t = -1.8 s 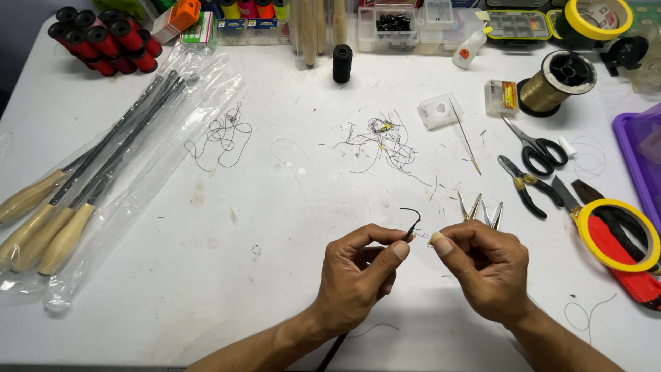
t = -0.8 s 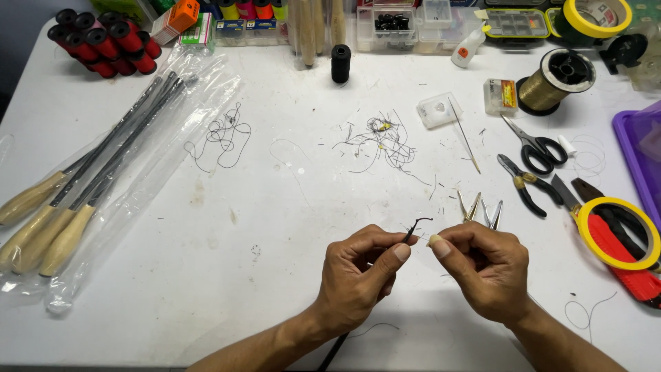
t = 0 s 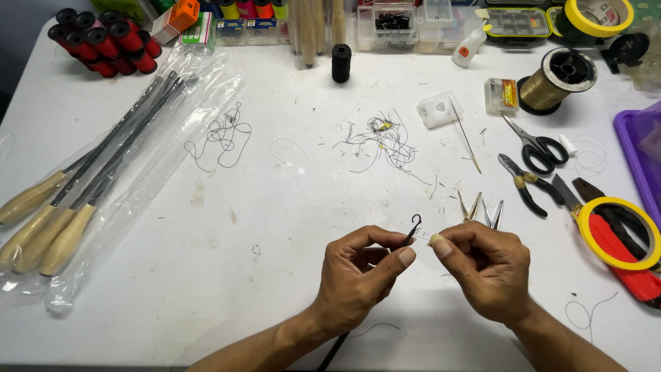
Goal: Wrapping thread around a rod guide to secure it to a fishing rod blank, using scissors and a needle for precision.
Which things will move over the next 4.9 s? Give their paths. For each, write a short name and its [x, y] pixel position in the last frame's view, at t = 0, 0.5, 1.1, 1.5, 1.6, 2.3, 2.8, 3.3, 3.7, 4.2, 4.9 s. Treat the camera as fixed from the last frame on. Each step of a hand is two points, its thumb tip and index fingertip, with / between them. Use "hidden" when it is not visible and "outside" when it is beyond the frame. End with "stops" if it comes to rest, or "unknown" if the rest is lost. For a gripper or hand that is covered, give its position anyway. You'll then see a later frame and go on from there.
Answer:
black fishing rod blank: [409, 237] [408, 236] [408, 236] [406, 234] [407, 234] [410, 237] [409, 237] [410, 237] [412, 237] [404, 234] [391, 233]
thin wrapping thread: [424, 239] [425, 238] [425, 240] [425, 238] [423, 237] [425, 239] [425, 242] [425, 240] [425, 240] [418, 235] [460, 265]
left hand: [408, 252]/[407, 248] [402, 247]/[410, 248] [405, 249]/[413, 247] [402, 245]/[420, 243] [402, 244]/[412, 232] [401, 246]/[410, 246] [400, 244]/[419, 247] [405, 247]/[407, 249] [406, 243]/[417, 254] [417, 242]/[405, 245] [404, 238]/[402, 245]
right hand: [437, 244]/[437, 252] [440, 242]/[442, 252] [439, 243]/[441, 253] [438, 243]/[438, 251] [438, 244]/[438, 252] [440, 244]/[439, 250] [438, 244]/[437, 250] [437, 246]/[436, 251] [436, 244]/[435, 253] [428, 245]/[427, 251] [462, 193]/[475, 189]

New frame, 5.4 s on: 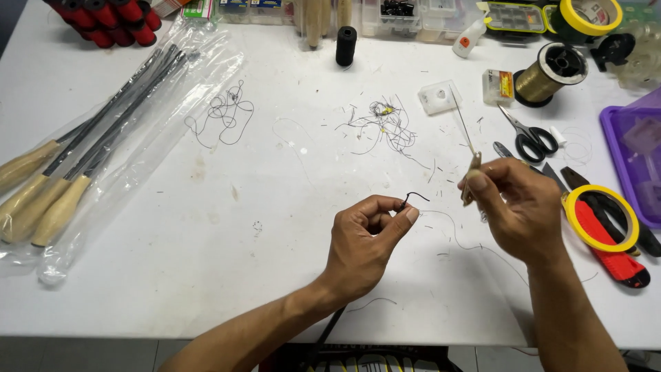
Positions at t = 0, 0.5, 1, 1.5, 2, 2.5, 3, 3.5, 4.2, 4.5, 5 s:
thin wrapping thread: [455, 236] hidden hidden hidden hidden hidden [453, 231] [454, 237] [467, 240] [470, 238] [417, 215]
gold nail clipper: [471, 180] [441, 204] [439, 204] [443, 205] [439, 210] [437, 214] [468, 193] [474, 181] stops
right hand: [473, 181]/[472, 191] [442, 225]/[470, 196] [436, 226]/[468, 200] [448, 221]/[476, 200] [440, 234]/[468, 205] [438, 237]/[464, 212] [465, 211]/[499, 188] [476, 168]/[487, 156] outside outside [454, 209]/[411, 189]

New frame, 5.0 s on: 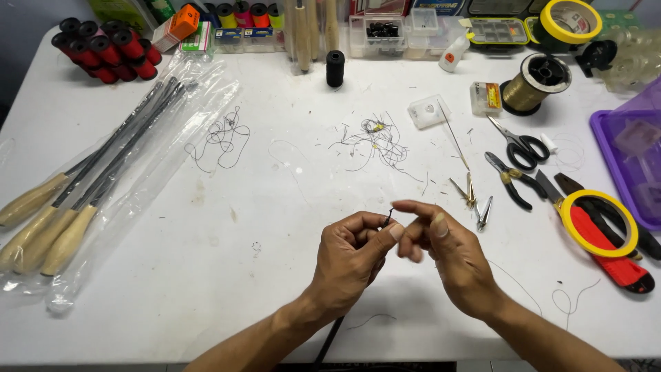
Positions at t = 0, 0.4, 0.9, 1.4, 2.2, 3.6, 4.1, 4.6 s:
black fishing rod blank: [385, 222] [387, 226] [385, 221] [388, 220] [393, 221] [398, 225] [400, 224] [406, 231]
thin wrapping thread: [405, 229] [406, 230] [408, 227] [411, 225] [413, 226] [416, 227] stops
left hand: [400, 227]/[397, 235] [395, 235]/[388, 224] [390, 231]/[376, 233] [387, 228]/[387, 235] [389, 228]/[401, 236] [399, 237]/[402, 240] [398, 235]/[396, 233] [399, 237]/[405, 241]
right hand: [437, 222]/[399, 204] [423, 234]/[424, 245] [428, 232]/[430, 244] [432, 230]/[434, 239] stops

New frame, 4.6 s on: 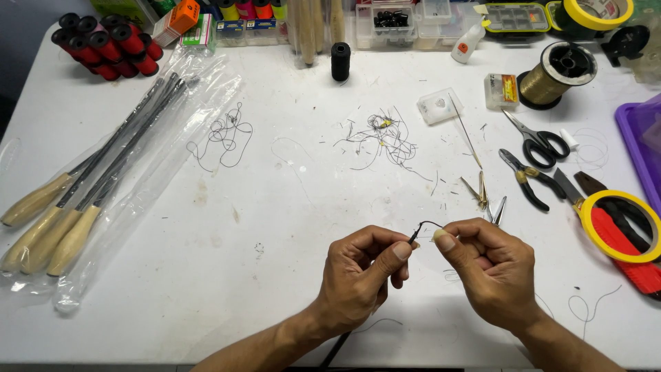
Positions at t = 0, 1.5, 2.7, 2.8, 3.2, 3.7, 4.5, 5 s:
black fishing rod blank: [412, 239] [427, 252] [418, 244] stops
thin wrapping thread: [427, 237] [444, 245] [431, 242] stops
left hand: [405, 246]/[412, 249] [422, 264]/[423, 262] [407, 252]/[420, 260] [408, 251]/[421, 262] [407, 250]/[421, 262] [413, 254]/[420, 247] [410, 255]/[414, 236] [409, 256]/[413, 237]
right hand: [442, 239]/[441, 245] [468, 232]/[454, 245] [443, 252]/[482, 285] [444, 251]/[481, 286] [444, 249]/[477, 286] stops

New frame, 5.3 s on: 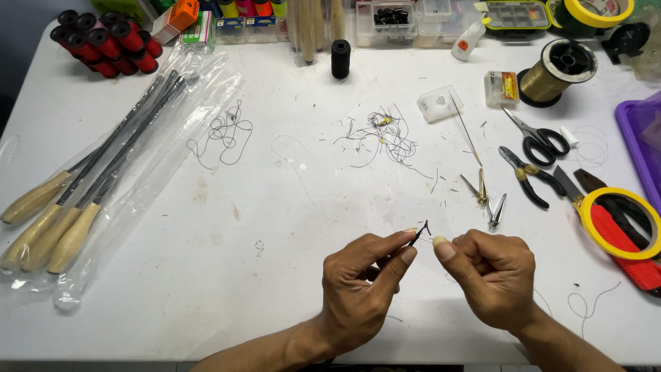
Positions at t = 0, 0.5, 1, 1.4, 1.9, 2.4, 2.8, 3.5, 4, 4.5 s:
left hand: [409, 253]/[413, 233] [412, 254]/[407, 228] [411, 253]/[411, 229] [408, 250]/[410, 246] [416, 257]/[412, 252] [414, 254]/[417, 255] [413, 254]/[418, 252] [413, 256]/[422, 256] [412, 252]/[414, 240] [409, 257]/[409, 236]

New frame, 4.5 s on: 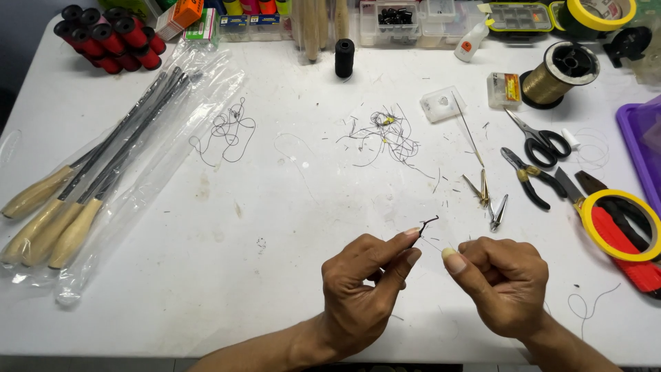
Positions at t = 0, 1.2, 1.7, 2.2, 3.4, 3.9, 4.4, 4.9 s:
left hand: [413, 256]/[413, 235] [411, 255]/[411, 227] [408, 248]/[409, 242] [401, 244]/[410, 243] [401, 245]/[408, 245] [402, 244]/[418, 245] [407, 247]/[410, 238] [409, 248]/[403, 247]
right hand: [451, 256]/[479, 286] [440, 262]/[465, 291] [447, 257]/[442, 261] [448, 253]/[447, 252] [452, 248]/[453, 246] [451, 248]/[452, 246] [459, 252]/[462, 247] [453, 249]/[456, 245]

